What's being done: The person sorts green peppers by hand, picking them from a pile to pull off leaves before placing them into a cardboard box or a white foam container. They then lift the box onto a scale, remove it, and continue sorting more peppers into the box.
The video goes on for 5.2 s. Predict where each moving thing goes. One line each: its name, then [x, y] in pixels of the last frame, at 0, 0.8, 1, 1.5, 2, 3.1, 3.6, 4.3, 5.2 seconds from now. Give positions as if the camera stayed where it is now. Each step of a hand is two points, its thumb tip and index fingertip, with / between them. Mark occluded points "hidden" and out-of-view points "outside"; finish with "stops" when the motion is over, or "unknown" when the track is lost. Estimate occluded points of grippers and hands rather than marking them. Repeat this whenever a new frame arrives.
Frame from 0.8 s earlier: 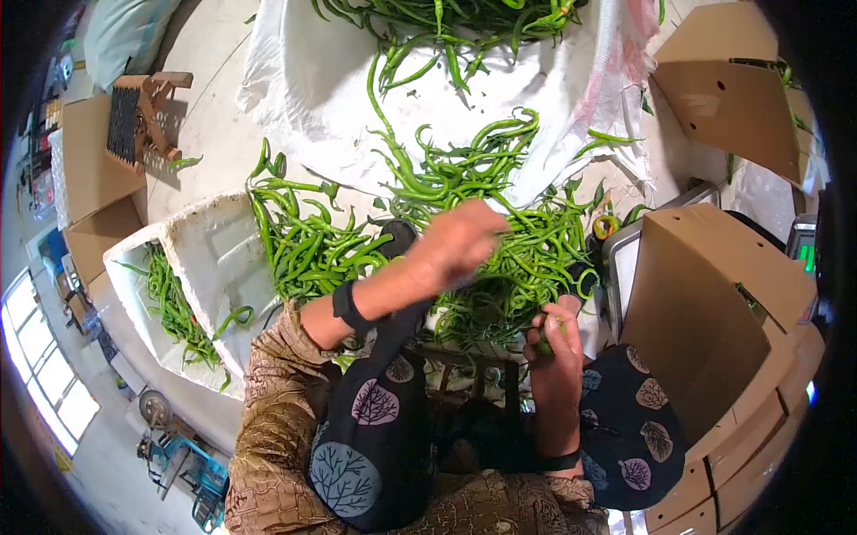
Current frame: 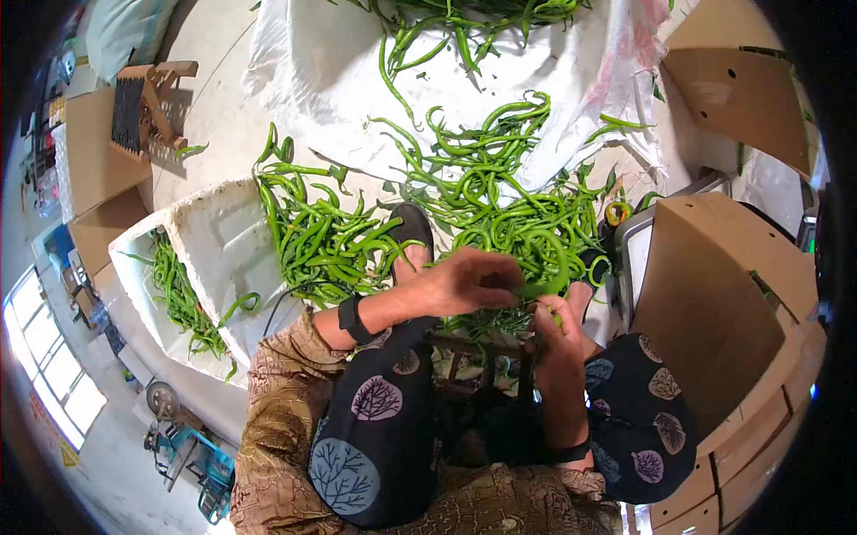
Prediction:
bunch of green peppers: [550, 318] [582, 318] [592, 320] [601, 327] [595, 315] [610, 336] [584, 329] [578, 387] [622, 532]
long green pepper: hidden hidden hidden hidden hidden hidden [450, 161] [504, 387] outside
left hand: [509, 298]/[517, 279] [499, 219]/[499, 210] [491, 131]/[495, 97] [490, 247]/[499, 241] [521, 202]/[528, 195] [559, 293]/[555, 282] [430, 182]/[435, 176] [457, 422]/[454, 394] outside
right hand: [539, 311]/[535, 299] [566, 321]/[565, 314] [587, 314]/[589, 306] [598, 317]/[600, 309] [581, 320]/[576, 313] [598, 341]/[593, 313] [570, 332]/[572, 309] [581, 385]/[587, 355] outside/[623, 519]

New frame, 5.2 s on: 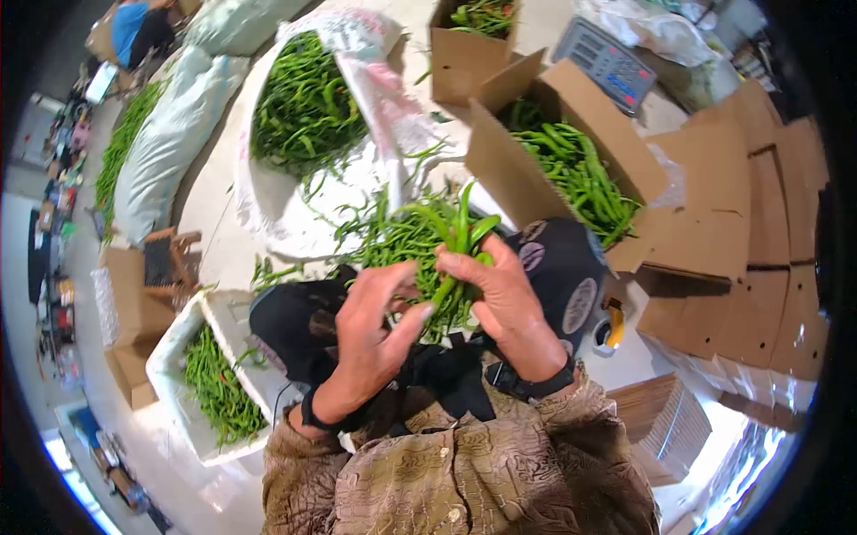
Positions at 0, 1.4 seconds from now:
left hand: [423, 307]/[413, 269] [335, 237]/[322, 220]
right hand: [447, 258]/[447, 234] [399, 232]/[397, 231]

